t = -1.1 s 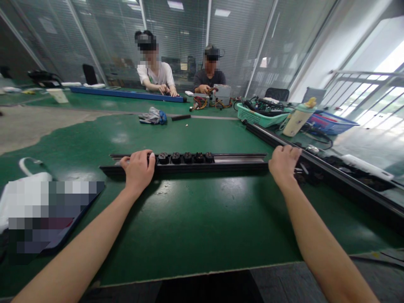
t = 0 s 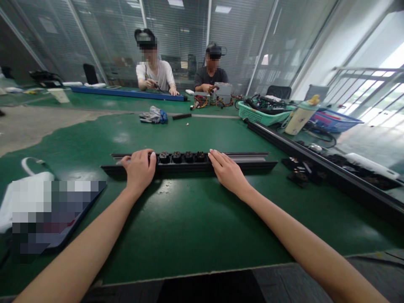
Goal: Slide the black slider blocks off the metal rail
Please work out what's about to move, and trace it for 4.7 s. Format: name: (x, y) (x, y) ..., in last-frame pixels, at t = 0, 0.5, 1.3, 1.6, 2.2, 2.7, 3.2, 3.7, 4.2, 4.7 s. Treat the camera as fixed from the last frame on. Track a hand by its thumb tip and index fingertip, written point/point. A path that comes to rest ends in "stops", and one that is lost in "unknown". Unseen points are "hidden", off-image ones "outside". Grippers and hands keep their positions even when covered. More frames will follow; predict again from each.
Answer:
black slider block: (211, 157) (211, 158) (213, 158) (214, 157) (214, 158) (215, 158) (217, 158) (220, 158) stops
right hand: (216, 166)/(205, 155) (216, 166)/(205, 155) (217, 165)/(206, 154) (218, 164)/(208, 155) (220, 165)/(208, 154) (226, 165)/(210, 156) (227, 165)/(210, 156) (229, 163)/(214, 156) stops

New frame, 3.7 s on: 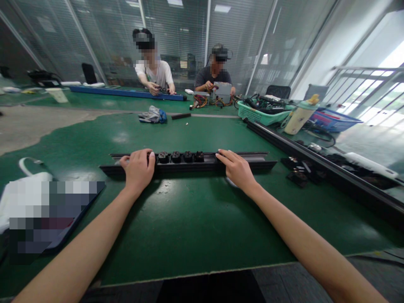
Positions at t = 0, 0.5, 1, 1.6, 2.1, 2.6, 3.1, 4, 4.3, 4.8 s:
black slider block: (220, 158) (222, 158) (222, 158) (225, 157) (225, 157) (227, 156) (228, 156) (228, 157) (229, 157) (232, 157)
right hand: (228, 162)/(213, 156) (229, 162)/(215, 155) (228, 162)/(215, 155) (228, 160)/(218, 156) (224, 158)/(218, 157) (226, 157)/(221, 159) (227, 156)/(223, 160) (228, 156)/(221, 155) (230, 156)/(222, 155) (232, 155)/(225, 155)

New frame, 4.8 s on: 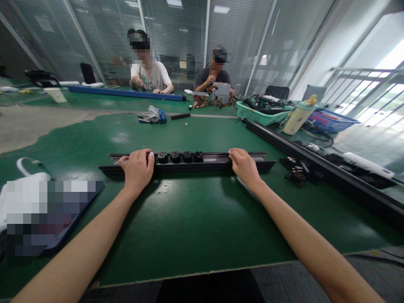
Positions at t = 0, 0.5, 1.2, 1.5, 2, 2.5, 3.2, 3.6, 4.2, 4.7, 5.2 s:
black slider block: (231, 157) (232, 157) (234, 157) (235, 157) (237, 157) (240, 157) (242, 157) (243, 157) (243, 157) (244, 157) hidden
right hand: (232, 155)/(225, 155) (233, 156)/(226, 155) (235, 156)/(228, 156) (237, 156)/(230, 157) (238, 155)/(232, 157) (240, 156)/(235, 157) (241, 156)/(236, 155) (240, 155)/(236, 152) (241, 155)/(234, 151) (243, 154)/(237, 150) (245, 154)/(239, 150)

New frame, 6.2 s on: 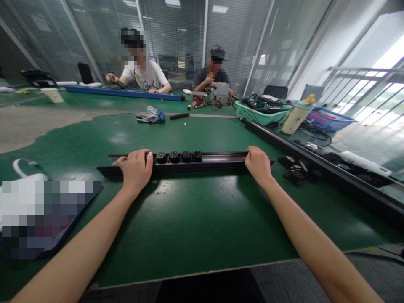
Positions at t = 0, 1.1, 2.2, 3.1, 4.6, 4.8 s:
right hand: (250, 155)/(244, 151) (254, 154)/(249, 152) (257, 154)/(251, 152) (260, 154)/(255, 152) (264, 153)/(259, 151) (265, 153)/(260, 151)

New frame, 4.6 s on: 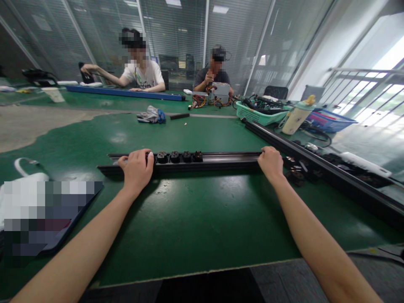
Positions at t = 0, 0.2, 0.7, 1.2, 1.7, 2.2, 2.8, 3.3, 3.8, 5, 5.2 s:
right hand: (265, 154)/(260, 151) (265, 154)/(261, 151) (267, 154)/(262, 151) (268, 154)/(263, 151) (269, 155)/(263, 152) (272, 156)/(267, 149) (278, 158)/(272, 155) (262, 147)/(260, 140) (196, 158)/(190, 159) (198, 157)/(193, 160) (198, 156)/(193, 160)

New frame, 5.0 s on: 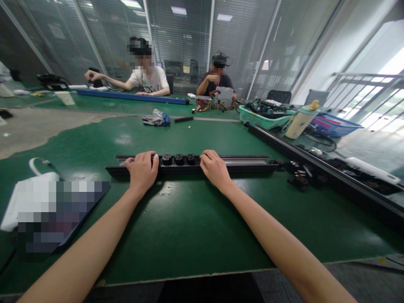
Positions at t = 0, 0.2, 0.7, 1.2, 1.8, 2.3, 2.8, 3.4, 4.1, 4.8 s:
black slider block: (203, 159) (203, 159) (204, 159) (205, 159) (205, 160) (205, 160) (206, 160) (209, 160) stops
right hand: (202, 159)/(197, 163) (202, 159)/(197, 162) (202, 158)/(198, 162) (204, 158)/(200, 162) (203, 158)/(199, 162) (202, 157)/(201, 162) (204, 157)/(203, 162) (207, 156)/(206, 162) (208, 156)/(207, 163) (210, 156)/(209, 162)

